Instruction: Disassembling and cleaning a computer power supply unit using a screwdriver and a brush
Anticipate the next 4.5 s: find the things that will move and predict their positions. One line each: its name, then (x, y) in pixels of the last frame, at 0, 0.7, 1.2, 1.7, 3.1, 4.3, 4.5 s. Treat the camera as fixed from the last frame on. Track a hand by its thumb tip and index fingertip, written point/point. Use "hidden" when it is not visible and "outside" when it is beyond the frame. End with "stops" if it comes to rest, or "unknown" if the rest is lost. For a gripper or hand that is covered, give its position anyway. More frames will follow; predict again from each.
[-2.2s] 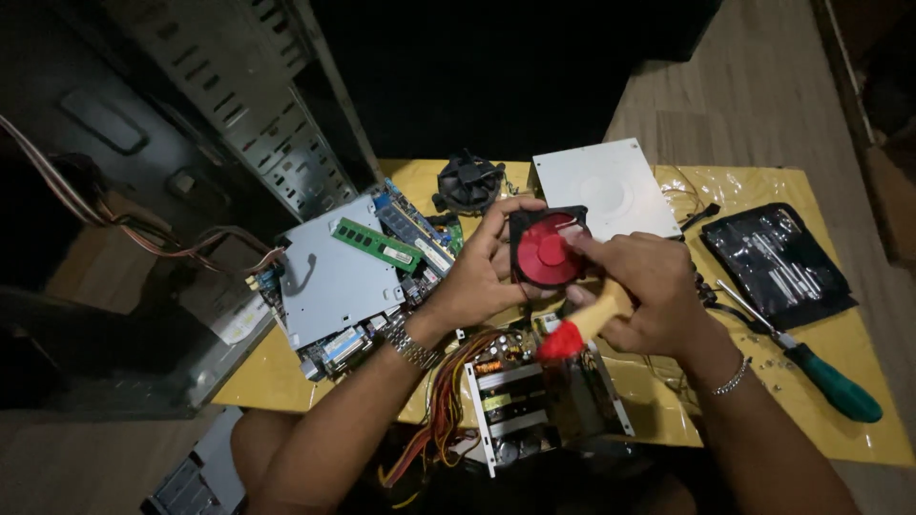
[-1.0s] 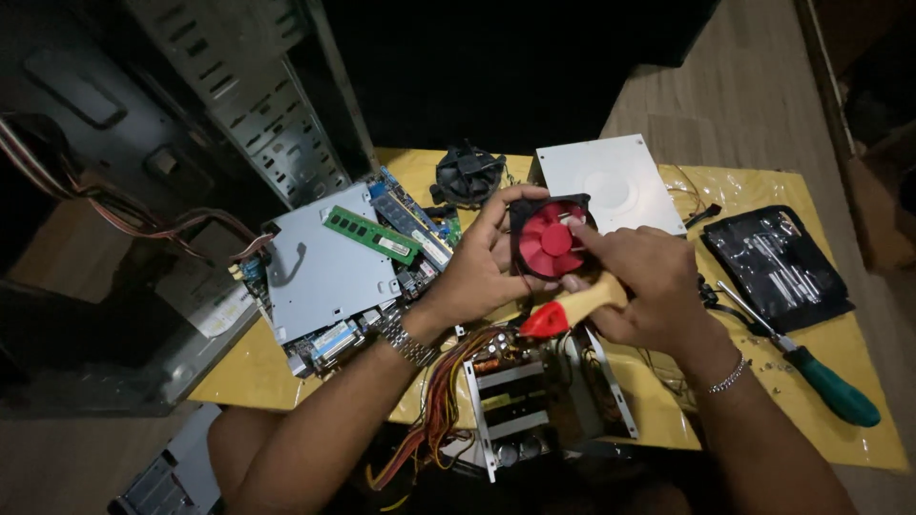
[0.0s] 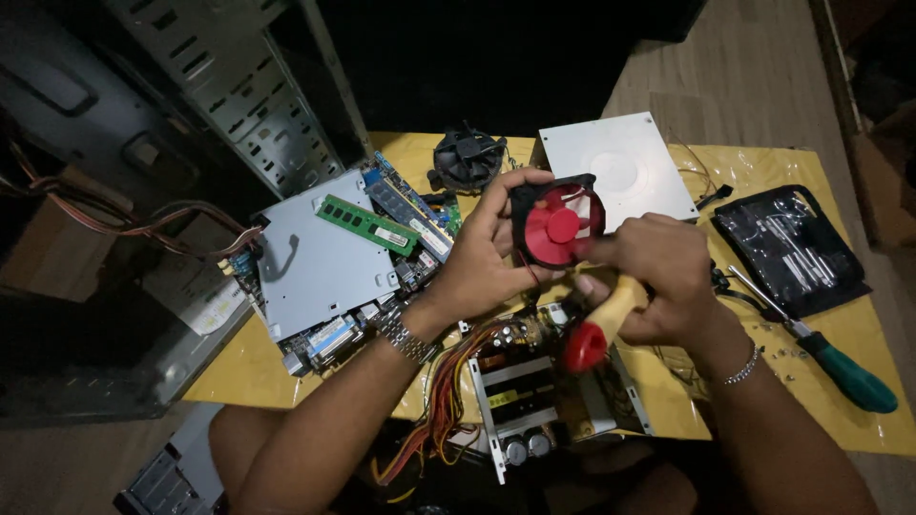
wooden brush with red-tipped handle: (615, 308) (608, 288) (619, 287) (619, 308) (615, 304) (666, 238) (658, 235)
right hand: (580, 280)/(583, 255) (583, 274)/(588, 235) (584, 269)/(585, 226) (582, 282)/(583, 263) (582, 274)/(583, 256) (616, 224)/(622, 208) (612, 238)/(608, 216)

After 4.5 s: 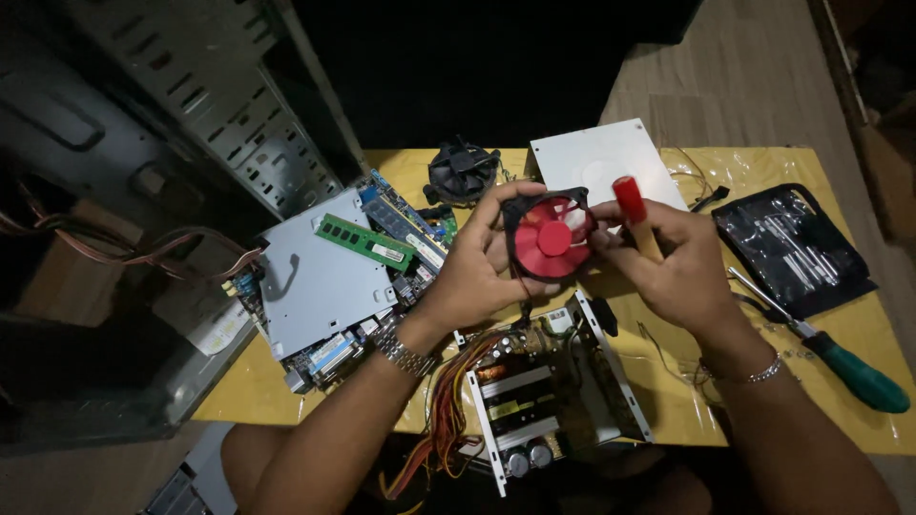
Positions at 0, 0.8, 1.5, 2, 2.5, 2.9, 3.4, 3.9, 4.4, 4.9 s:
black cooling fan with red blades: (551, 237) (562, 250) (551, 254) (543, 253) (532, 237) (538, 245) (532, 251) (529, 250) stops
wooden brush with red-tipped handle: (644, 237) (656, 199) (715, 257) (628, 238) (634, 233) (675, 239) (651, 263) (633, 282) (632, 251) (661, 207)
left hand: (559, 292)/(539, 192) (566, 338)/(558, 201) (565, 300)/(558, 203) (558, 289)/(557, 204) (561, 280)/(549, 194) (566, 284)/(533, 204) (561, 282)/(544, 207) (555, 280)/(543, 206) (548, 267)/(543, 196) (536, 266)/(541, 188)
right hand: (600, 243)/(594, 221) (599, 233)/(605, 231) (612, 261)/(613, 230) (566, 252)/(583, 258) (557, 246)/(573, 257) (561, 251)/(563, 263) (567, 265)/(574, 240) (562, 260)/(561, 266) (553, 249)/(569, 261) (546, 224)/(590, 249)

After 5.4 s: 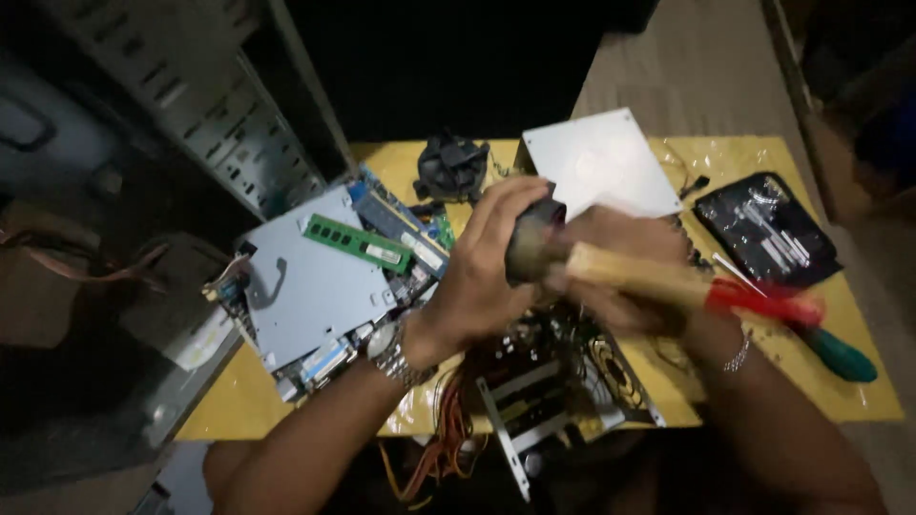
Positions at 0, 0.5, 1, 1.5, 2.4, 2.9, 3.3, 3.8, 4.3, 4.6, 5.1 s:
black cooling fan with red blades: (534, 239) (538, 226) (533, 226) (524, 226) (523, 224) (532, 227) (564, 212) (550, 186) (538, 205) (539, 200) (532, 210)
wooden brush with red-tipped handle: (658, 279) (640, 295) (651, 271) (632, 271) (601, 262) (601, 297) (672, 258) (635, 234) (642, 256) (642, 243) (636, 279)
left hand: (553, 251)/(552, 178) (566, 272)/(548, 182) (565, 271)/(537, 182) (566, 256)/(524, 184) (566, 260)/(524, 192) (572, 247)/(535, 196) (549, 230)/(566, 191) (591, 250)/(572, 207) (557, 223)/(530, 207) (561, 234)/(536, 204) (564, 247)/(524, 215)
right hand: (561, 258)/(565, 241) (566, 285)/(559, 245) (561, 271)/(553, 252) (558, 242)/(547, 225) (546, 273)/(538, 251) (548, 263)/(536, 239) (590, 266)/(572, 247) (578, 246)/(575, 220) (584, 250)/(575, 237) (563, 239)/(568, 226) (556, 260)/(558, 252)

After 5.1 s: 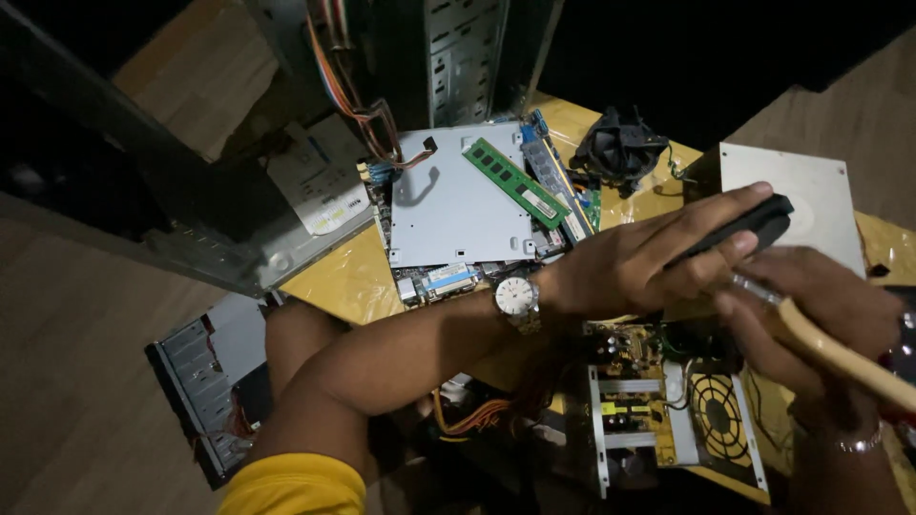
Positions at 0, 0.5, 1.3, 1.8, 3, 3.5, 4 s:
black cooling fan with red blades: (741, 232) (734, 228) (732, 226) (731, 216) (723, 226) (728, 225) (722, 220)
wooden brush with red-tipped handle: (830, 348) (815, 372) (803, 386) (808, 364) (802, 358) (794, 372) (827, 350)
left hand: (745, 283)/(746, 234) (732, 274)/(746, 238) (715, 264)/(742, 239) (702, 241)/(734, 223) (718, 259)/(738, 238) (715, 259)/(739, 236) (709, 253)/(721, 188)
right hand: (735, 293)/(740, 285) (736, 271)/(763, 260) (738, 274)/(760, 267) (741, 267)/(770, 250) (723, 268)/(741, 262) (724, 279)/(749, 260) (744, 264)/(757, 253)

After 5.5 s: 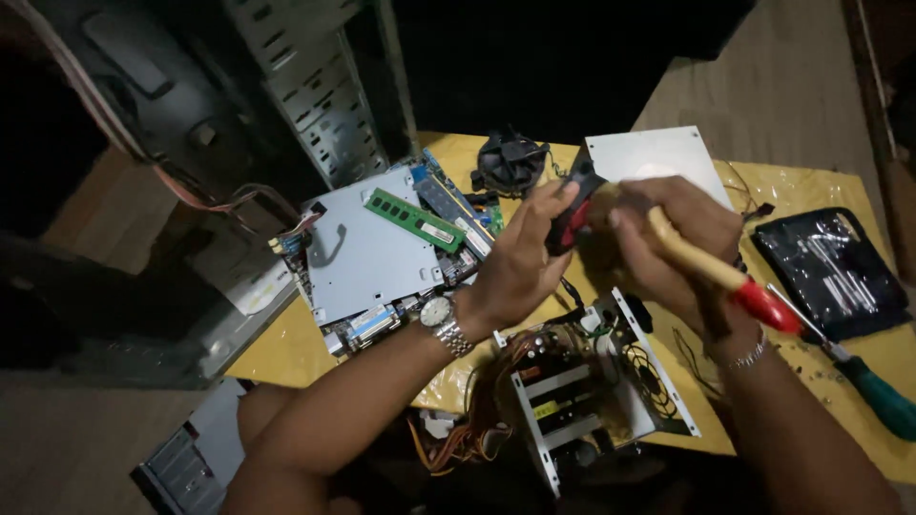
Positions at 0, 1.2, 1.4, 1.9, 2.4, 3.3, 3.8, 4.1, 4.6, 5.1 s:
black cooling fan with red blades: (575, 209) (587, 194) (593, 199) (598, 196) (594, 196) (563, 194) (570, 199) (568, 203) (590, 225) (571, 243)
wooden brush with red-tipped handle: (697, 259) (686, 216) (686, 231) (697, 224) (673, 200) (702, 261) (686, 307) (718, 280) (759, 210) (732, 239)
open power supply unit with cables: (595, 391) (595, 391) (595, 391) (595, 391) (595, 391) (595, 368) (605, 375) stops
left hand: (567, 232)/(575, 181) (599, 228)/(600, 214) (601, 219)/(597, 215) (606, 221)/(599, 210) (589, 208)/(609, 203) (593, 231)/(532, 156) (579, 230)/(552, 174) (585, 236)/(553, 179) (603, 277)/(586, 179) (596, 298)/(593, 210)
right hand: (607, 222)/(612, 204) (627, 228)/(637, 196) (625, 234)/(636, 210) (641, 230)/(649, 194) (630, 208)/(632, 184) (616, 286)/(632, 272) (610, 235)/(613, 238) (621, 225)/(635, 260) (645, 230)/(653, 215) (624, 242)/(628, 234)

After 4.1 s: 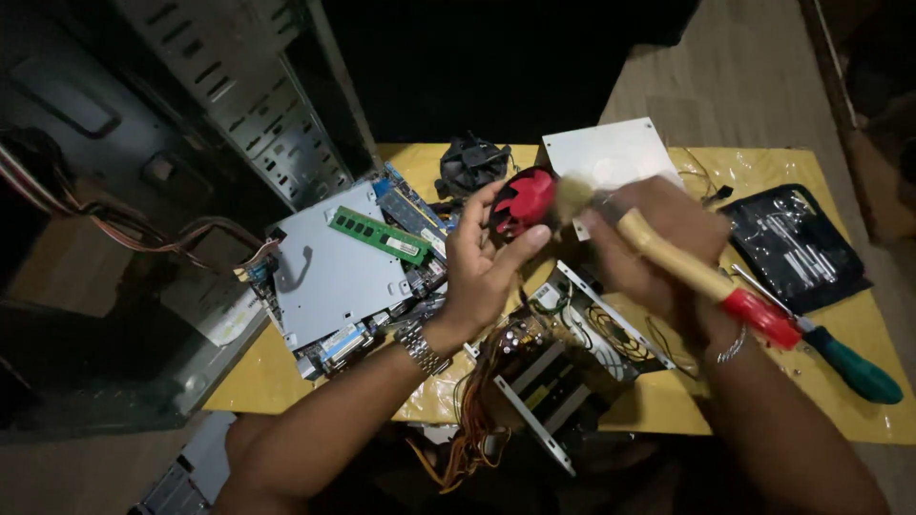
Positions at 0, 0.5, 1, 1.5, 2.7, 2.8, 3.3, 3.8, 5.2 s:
black cooling fan with red blades: (527, 203) (549, 223) (536, 241) (539, 242) (528, 240) (542, 253) (541, 251) (538, 248) (549, 245)
wooden brush with red-tipped handle: (676, 262) (707, 190) (683, 222) (684, 238) (688, 248) (712, 239) (698, 236) (695, 242) (651, 212)
left hand: (545, 233)/(512, 181) (566, 272)/(541, 177) (566, 292)/(553, 207) (577, 297)/(559, 199) (570, 270)/(538, 179) (562, 271)/(539, 178) (561, 293)/(564, 210) (546, 290)/(562, 204) (535, 245)/(536, 207)
right hand: (579, 219)/(597, 251) (604, 221)/(610, 205) (583, 235)/(587, 227) (582, 241)/(587, 233) (584, 261)/(584, 246) (588, 239)/(594, 216) (582, 266)/(585, 256) (575, 273)/(580, 271) (577, 216)/(580, 205)

